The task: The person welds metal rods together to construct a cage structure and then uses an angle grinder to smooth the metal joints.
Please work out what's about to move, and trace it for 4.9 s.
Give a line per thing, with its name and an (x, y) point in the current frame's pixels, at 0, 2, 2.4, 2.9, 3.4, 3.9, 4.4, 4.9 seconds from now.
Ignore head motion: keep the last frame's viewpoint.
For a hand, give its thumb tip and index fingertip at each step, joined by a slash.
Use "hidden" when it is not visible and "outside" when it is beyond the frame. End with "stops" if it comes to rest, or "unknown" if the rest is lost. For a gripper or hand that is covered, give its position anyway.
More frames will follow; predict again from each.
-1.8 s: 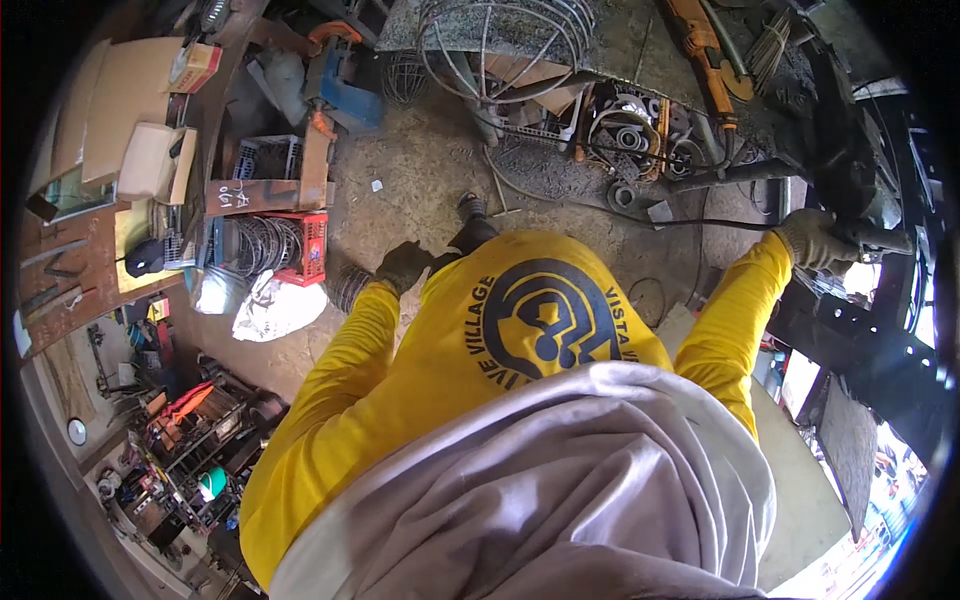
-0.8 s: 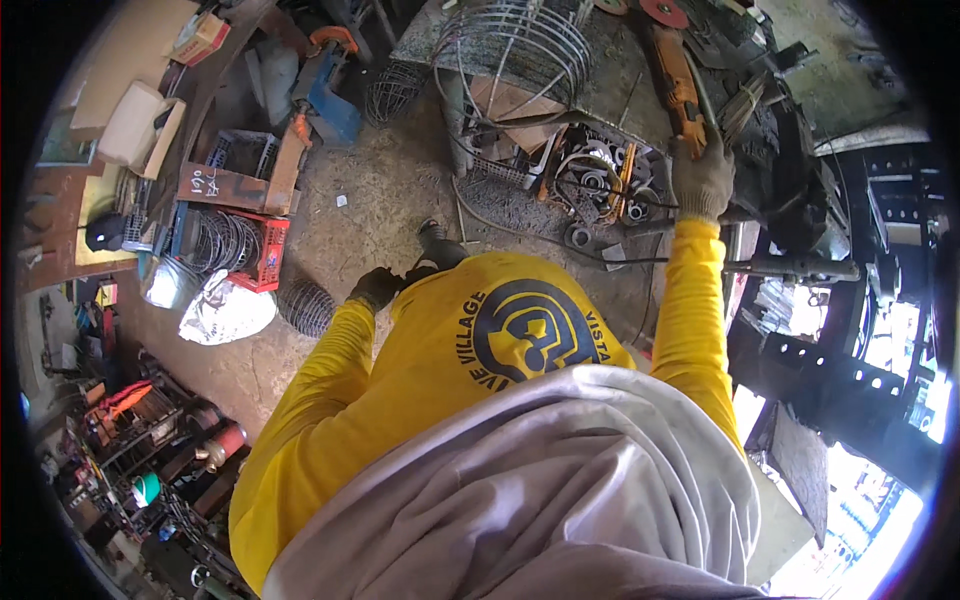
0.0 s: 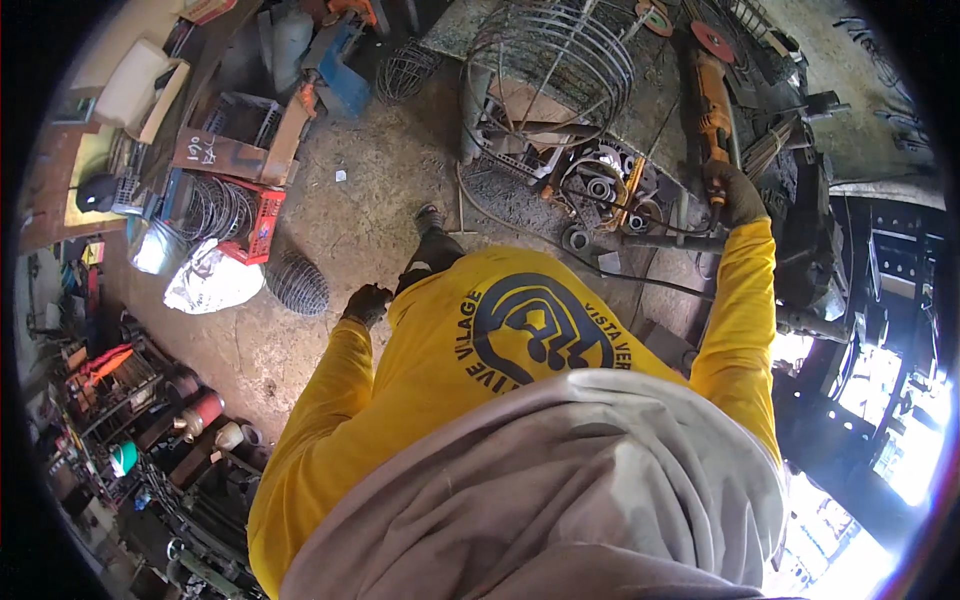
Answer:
orange angle grinder with red disc: (715, 108) (432, 219) (435, 245) (448, 246) (454, 246) (460, 251) (462, 248) (460, 265)
left hand: (384, 305)/(388, 294) (343, 253)/(389, 253) (337, 247)/(388, 256) (370, 256)/(409, 261) (381, 247)/(421, 260) (390, 251)/(432, 261) (396, 246)/(434, 260) (391, 266)/(429, 276)
right hand: (710, 165)/(709, 167) (306, 271)/(357, 286) (302, 260)/(354, 291) (321, 263)/(370, 285) (324, 266)/(381, 288) (328, 272)/(389, 300) (332, 276)/(395, 306) (329, 285)/(384, 314)

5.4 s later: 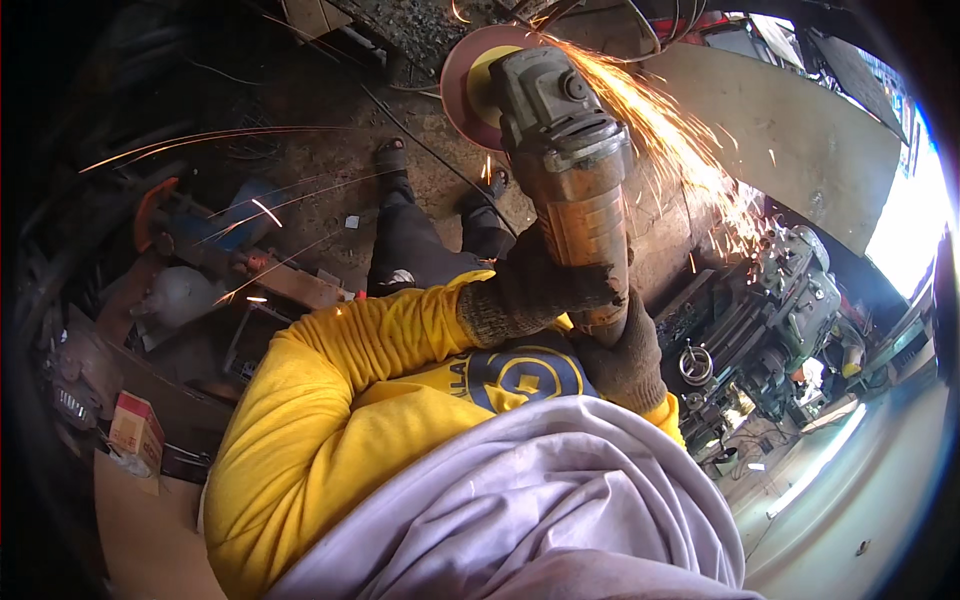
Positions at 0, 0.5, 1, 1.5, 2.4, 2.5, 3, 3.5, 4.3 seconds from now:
orange angle grinder with red disc: (573, 177) (570, 182) (561, 184) (561, 196) (731, 131) (742, 125) (736, 56) (720, 19) (674, 21)
left hand: (615, 283)/(615, 228) (614, 291)/(615, 231) (602, 294)/(603, 245) (600, 307)/(608, 248) (772, 225)/(760, 183) (781, 212)/(769, 174) (778, 115)/(758, 90) (775, 53)/(753, 42) (747, 59)/(720, 36)
right hand: (568, 329)/(603, 280) (567, 337)/(607, 280) (558, 340)/(604, 282) (561, 343)/(600, 292) (712, 245)/(724, 194) (727, 235)/(733, 185) (762, 166)/(753, 123) (768, 104)/(750, 66) (755, 91)/(731, 48)

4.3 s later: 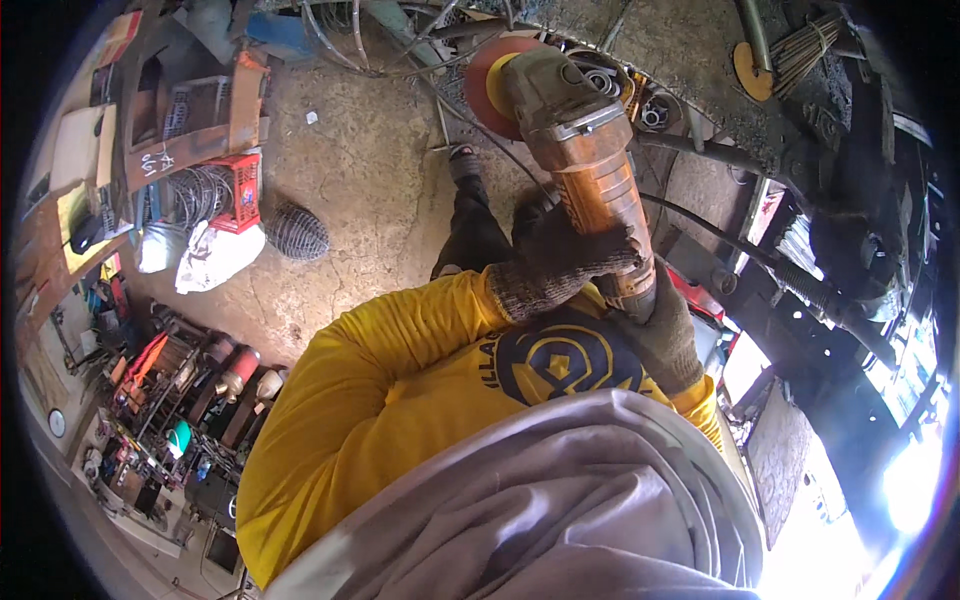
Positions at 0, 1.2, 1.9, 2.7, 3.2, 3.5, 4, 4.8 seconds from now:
orange angle grinder with red disc: (585, 165) (553, 151) (564, 154) (568, 158) (563, 153) (572, 150) (630, 171) (721, 94)
left hand: (624, 261)/(621, 220) (590, 260)/(593, 210) (605, 262)/(608, 215) (584, 257)/(601, 227) (600, 245)/(604, 222) (601, 250)/(610, 220) (643, 281)/(643, 226) (751, 191)/(724, 153)
right hand: (610, 312)/(634, 255) (572, 316)/(613, 250) (583, 321)/(622, 254) (590, 323)/(631, 257) (584, 324)/(630, 260) (577, 319)/(623, 256) (598, 328)/(647, 276) (637, 256)/(675, 224)

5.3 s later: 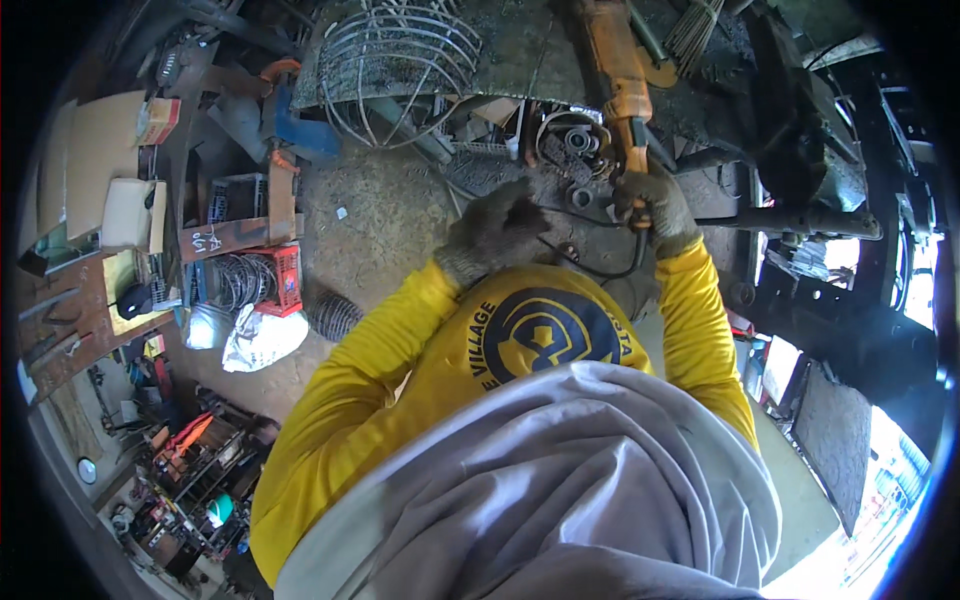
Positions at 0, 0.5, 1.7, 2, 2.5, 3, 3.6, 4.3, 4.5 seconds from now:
orange angle grinder with red disc: (621, 72) (614, 82) (600, 81) (604, 56) (614, 55) stops
thin straight welding electrode: (535, 72) (535, 72) (535, 72) (535, 72) (545, 45) (515, 48) (491, 19) (502, 18) (505, 21)
left hand: (540, 224)/(533, 193) (474, 261)/(463, 244) (450, 286)/(436, 274) (432, 288)/(423, 283) (383, 242)/(381, 246) (370, 268)/(372, 260) (365, 262)/(362, 262) (303, 34)/(300, 26) outside
right hand: (624, 176)/(620, 164) (614, 153)/(612, 148) (608, 150)/(597, 145) (629, 155)/(630, 143) (541, 84)/(567, 83) (527, 91)/(545, 92) (520, 61)/(532, 49) (532, 55)/(547, 53) (543, 56)/(558, 58)

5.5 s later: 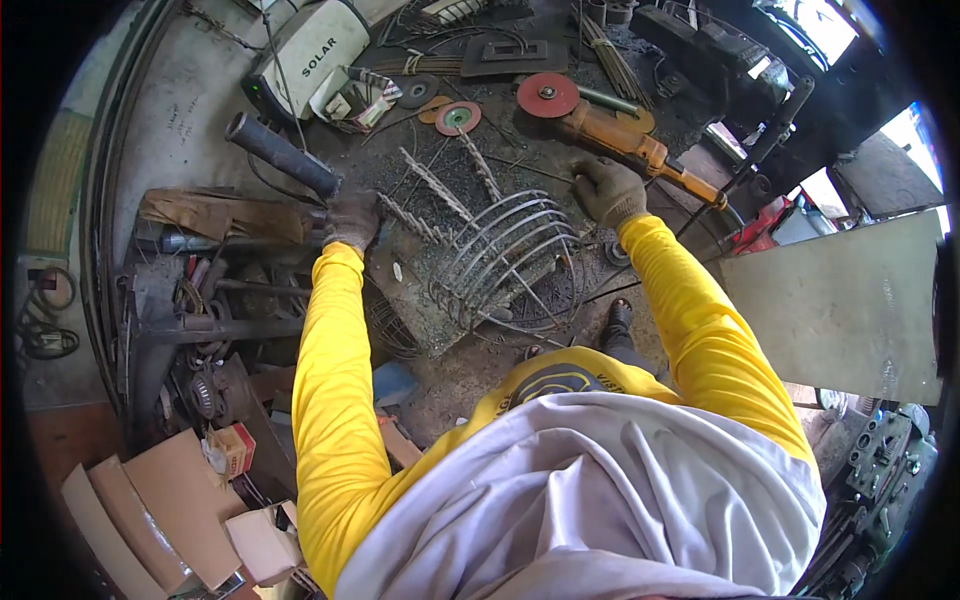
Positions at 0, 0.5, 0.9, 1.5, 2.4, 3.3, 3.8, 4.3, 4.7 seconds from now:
curved rusty metal rod: hidden (367, 128) (454, 228) (520, 273) (518, 250) (526, 252) stops
left hand: (373, 202)/(374, 195) (307, 198)/(314, 198) (400, 326)/(391, 316) (486, 332)/(472, 328) (481, 335)/(481, 327) (497, 344)/(486, 331) (494, 345)/(481, 334) (487, 337)/(484, 324) (472, 346)/(478, 332)
right hand: (581, 181)/(582, 171) (584, 179)/(583, 167) (596, 184)/(584, 173) (579, 254)/(573, 241) (597, 233)/(593, 224) (608, 234)/(601, 225) stops

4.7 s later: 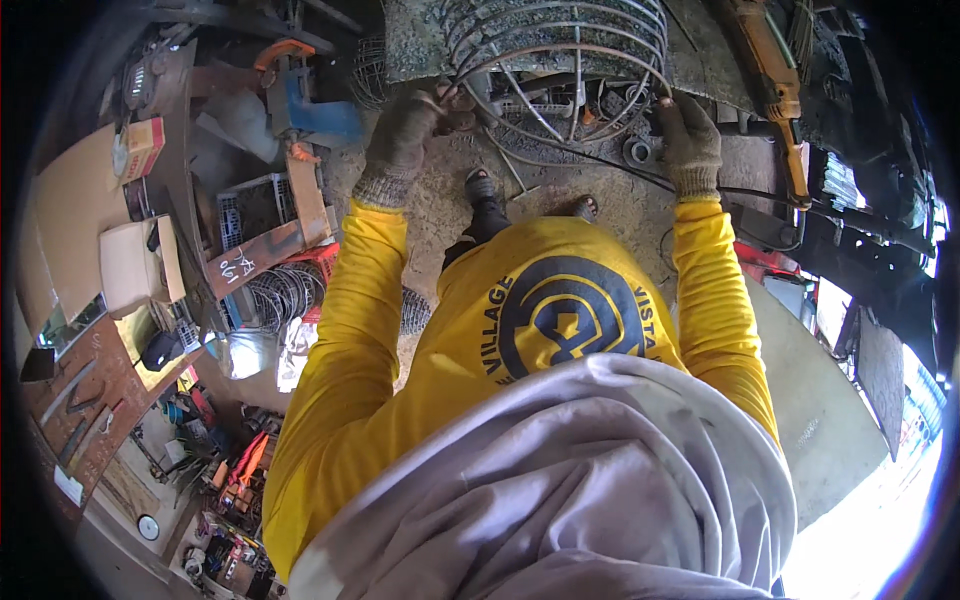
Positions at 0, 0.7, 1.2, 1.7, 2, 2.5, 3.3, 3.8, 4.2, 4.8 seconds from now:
curved rusty metal rod: (567, 46) (557, 45) (555, 49) (560, 51) (560, 50) (560, 51) (560, 56) (551, 60) (530, 54) (549, 53)
left hand: (426, 100)/(443, 91) (421, 99)/(426, 86) (424, 100)/(426, 88) (436, 101)/(432, 85) (435, 103)/(433, 88) (437, 101)/(438, 89) (441, 101)/(439, 92) (431, 103)/(431, 93) (413, 101)/(419, 85) (426, 100)/(428, 89)
right hand: (663, 101)/(659, 94) (666, 107)/(652, 97) (656, 105)/(645, 99) (658, 104)/(646, 98) (661, 105)/(650, 97) (660, 103)/(651, 101) (675, 104)/(659, 94) (777, 170)/(766, 150) (859, 233)/(860, 251) (848, 197)/(853, 219)

